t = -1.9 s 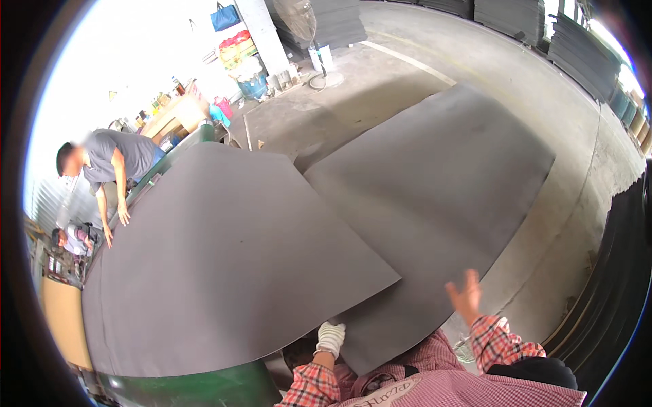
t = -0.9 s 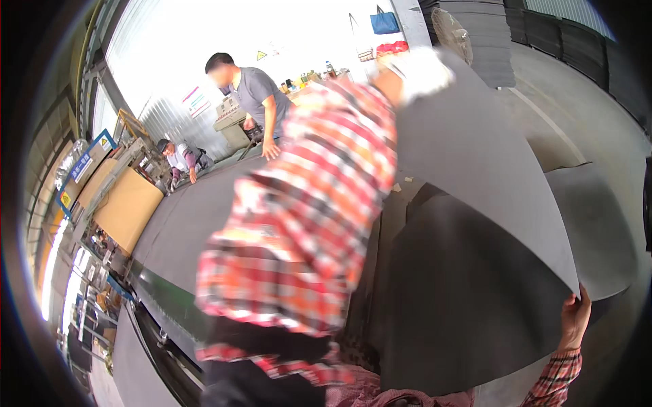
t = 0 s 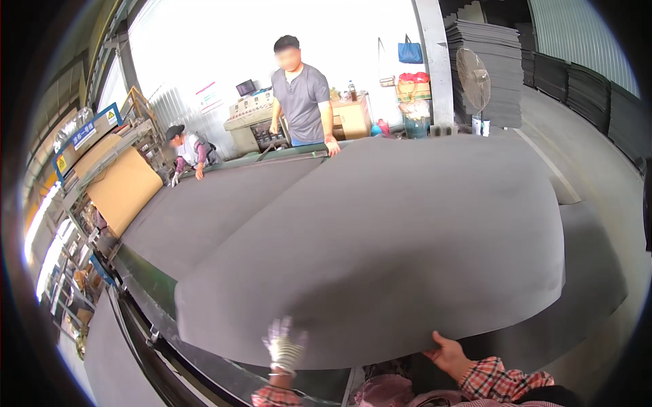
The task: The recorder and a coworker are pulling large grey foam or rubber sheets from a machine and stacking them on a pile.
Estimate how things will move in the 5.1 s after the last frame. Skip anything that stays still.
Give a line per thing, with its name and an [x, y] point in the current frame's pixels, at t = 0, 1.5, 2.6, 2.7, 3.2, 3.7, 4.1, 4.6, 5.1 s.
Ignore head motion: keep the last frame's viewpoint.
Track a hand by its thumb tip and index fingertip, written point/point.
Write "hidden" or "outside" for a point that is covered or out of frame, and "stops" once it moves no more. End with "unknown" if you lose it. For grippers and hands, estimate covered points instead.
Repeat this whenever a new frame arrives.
large grey foam sheet: [377, 249] [206, 210] stops
large grey foam sheet: [581, 295] [569, 276] [549, 272] [556, 263] [454, 157] [409, 241] [382, 264] [384, 264] [408, 254]
left hand: [294, 333]/[284, 322] [441, 342]/[435, 344] [512, 312]/[500, 302] [537, 257]/[532, 256] [440, 36]/[436, 24] [195, 318]/[193, 306] [194, 291]/[181, 278] [299, 331]/[295, 316] [400, 351]/[402, 331]
right hand: [439, 332]/[432, 332] [495, 379]/[494, 374] [577, 353]/[576, 354] [572, 357]/[569, 359] [546, 311]/[545, 308] [448, 343]/[446, 341] [438, 329]/[436, 330] [389, 373]/[388, 350] [446, 400]/[447, 394]

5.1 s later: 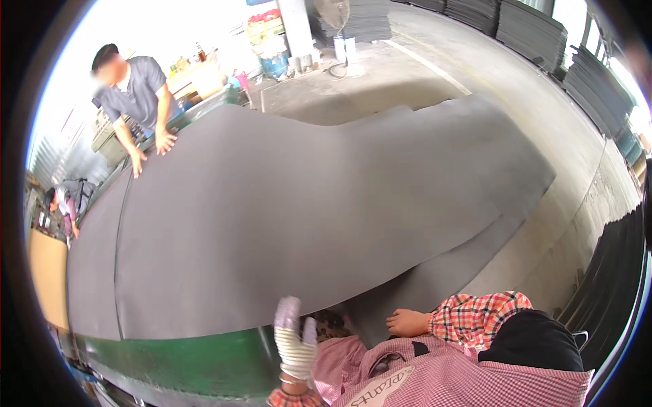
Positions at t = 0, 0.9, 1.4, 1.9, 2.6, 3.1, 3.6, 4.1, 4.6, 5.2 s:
large grey foam sheet: [499, 219] [475, 175] [464, 185] [453, 165] [261, 180] [235, 237] [223, 245] [247, 218] stops
large grey foam sheet: hidden hidden hidden [517, 162] [517, 162] [517, 162] [517, 162] [517, 162] [475, 189] [454, 176]
left hand: [309, 323]/[297, 304] [354, 301]/[351, 298] [363, 292]/[357, 289] [365, 172]/[359, 177] [97, 307]/[93, 295] [154, 367]/[140, 361] [206, 342]/[196, 334] [304, 326]/[296, 313] [349, 298]/[352, 298] [349, 287]/[344, 286]
right hand: [396, 337]/[394, 330] [466, 271]/[476, 272] [468, 273]/[472, 277] [485, 228]/[482, 231] [383, 270]/[376, 268] [318, 301]/[315, 305] [293, 352]/[285, 333] [392, 329]/[385, 322] [406, 296]/[409, 297] [409, 313]/[409, 311]

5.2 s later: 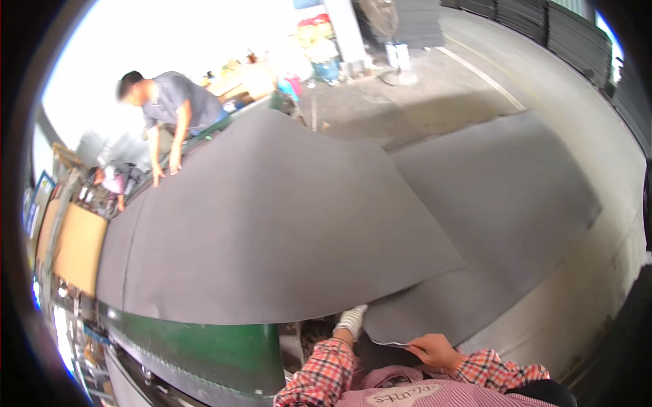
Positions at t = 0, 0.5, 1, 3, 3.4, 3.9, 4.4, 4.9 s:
large grey foam sheet: [489, 214] [480, 203] [485, 190] [235, 268] [301, 243] [116, 259] stops
large grey foam sheet: hidden hidden [456, 271] [456, 271] [456, 271] [456, 271] [472, 249] [466, 229]
left hand: [368, 307]/[364, 305] [395, 297]/[396, 299] [381, 230]/[383, 236] [274, 334]/[262, 320] [272, 322]/[258, 310] [367, 362]/[365, 353] [354, 350]/[352, 344] [374, 329]/[366, 324]
right hand: [411, 350]/[413, 348] [441, 329]/[444, 328] [522, 307]/[518, 316] [422, 349]/[420, 335] [425, 360]/[426, 354] [419, 368]/[415, 355] [419, 347]/[420, 345] [452, 333]/[461, 323]

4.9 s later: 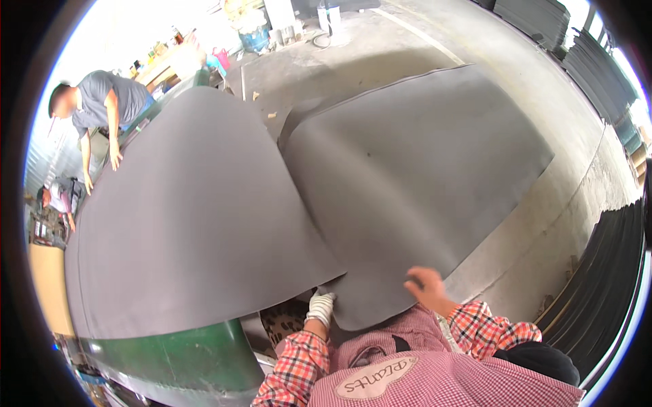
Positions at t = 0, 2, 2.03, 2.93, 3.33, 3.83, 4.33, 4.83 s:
large grey foam sheet: [413, 178] [173, 215] [176, 208] [188, 202] stops
large grey foam sheet: hidden [447, 171] [447, 171] [447, 171] [435, 147] [445, 162] [415, 182] [420, 152]
left hand: [335, 292]/[327, 287] [196, 304]/[195, 301] [194, 303]/[193, 300] [291, 289]/[269, 280] [296, 279]/[294, 274] [329, 259]/[338, 260] [323, 273]/[320, 266] [299, 133]/[298, 131]
right hand: [414, 285]/[421, 274] [282, 314]/[275, 296] [302, 320]/[292, 297] [373, 310]/[362, 302] [385, 262]/[387, 260] [397, 302]/[395, 298] [463, 259]/[464, 268] [462, 228]/[457, 241]

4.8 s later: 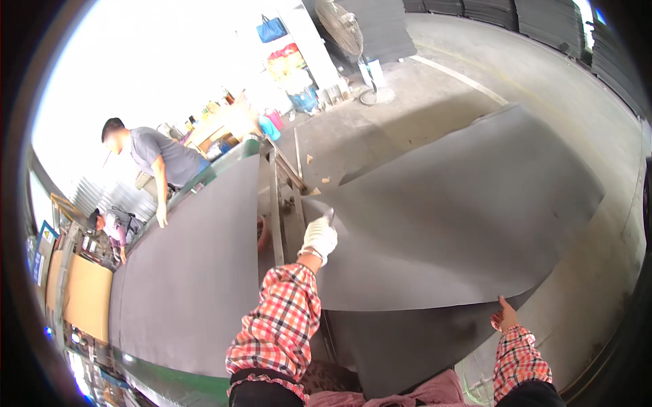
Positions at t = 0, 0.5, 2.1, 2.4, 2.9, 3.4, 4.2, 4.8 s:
large grey foam sheet: [458, 224] [270, 213] [115, 322] stops
large grey foam sheet: [407, 346] [407, 346] [407, 346] [487, 228] [474, 232] [466, 234] [441, 218] [209, 258]
left hand: [332, 221]/[332, 218] [126, 215]/[121, 200] [302, 367]/[295, 358] [349, 353]/[354, 353] [364, 347]/[365, 345] [392, 326]/[392, 327] [302, 188]/[304, 181] [85, 297]/[72, 282]
right hand: [503, 296]/[498, 310] [439, 262]/[435, 260] [403, 362]/[405, 356] [404, 358]/[406, 357] [410, 370]/[411, 366] [460, 357]/[460, 354] [465, 302]/[469, 280] [327, 323]/[287, 307]

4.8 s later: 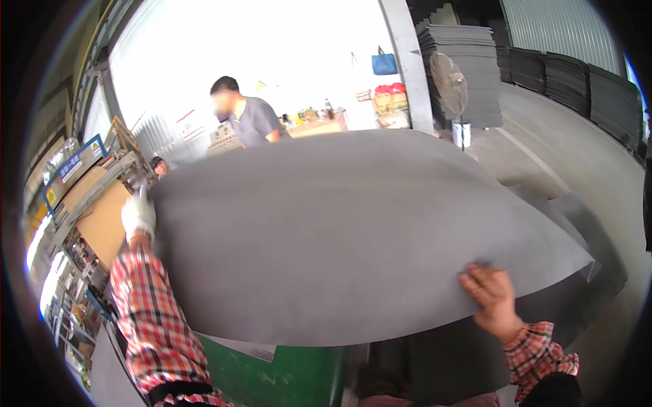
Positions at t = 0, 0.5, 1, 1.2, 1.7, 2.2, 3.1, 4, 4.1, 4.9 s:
large grey foam sheet: [346, 234] [325, 244] [304, 263] [323, 261] stops
large grey foam sheet: [458, 351] [458, 351] [458, 351] [458, 351] [458, 351] [546, 293] [535, 272] [533, 259] [515, 238] [351, 249]
left hand: [154, 205]/[148, 181] [278, 350]/[271, 349] [256, 345]/[236, 347] [317, 356]/[291, 349] [412, 389]/[404, 375] [428, 393]/[424, 381] [465, 354]/[466, 354] [463, 197]/[462, 197] [460, 153]/[461, 146] [256, 353]/[237, 334]
right hand: [479, 303]/[466, 278] [335, 328]/[334, 322] [448, 404]/[444, 391] outside/[443, 396] outside/[442, 401] [485, 354]/[485, 359] [520, 366]/[521, 368] [573, 295]/[569, 297] [583, 282]/[579, 283] [393, 332]/[389, 333]

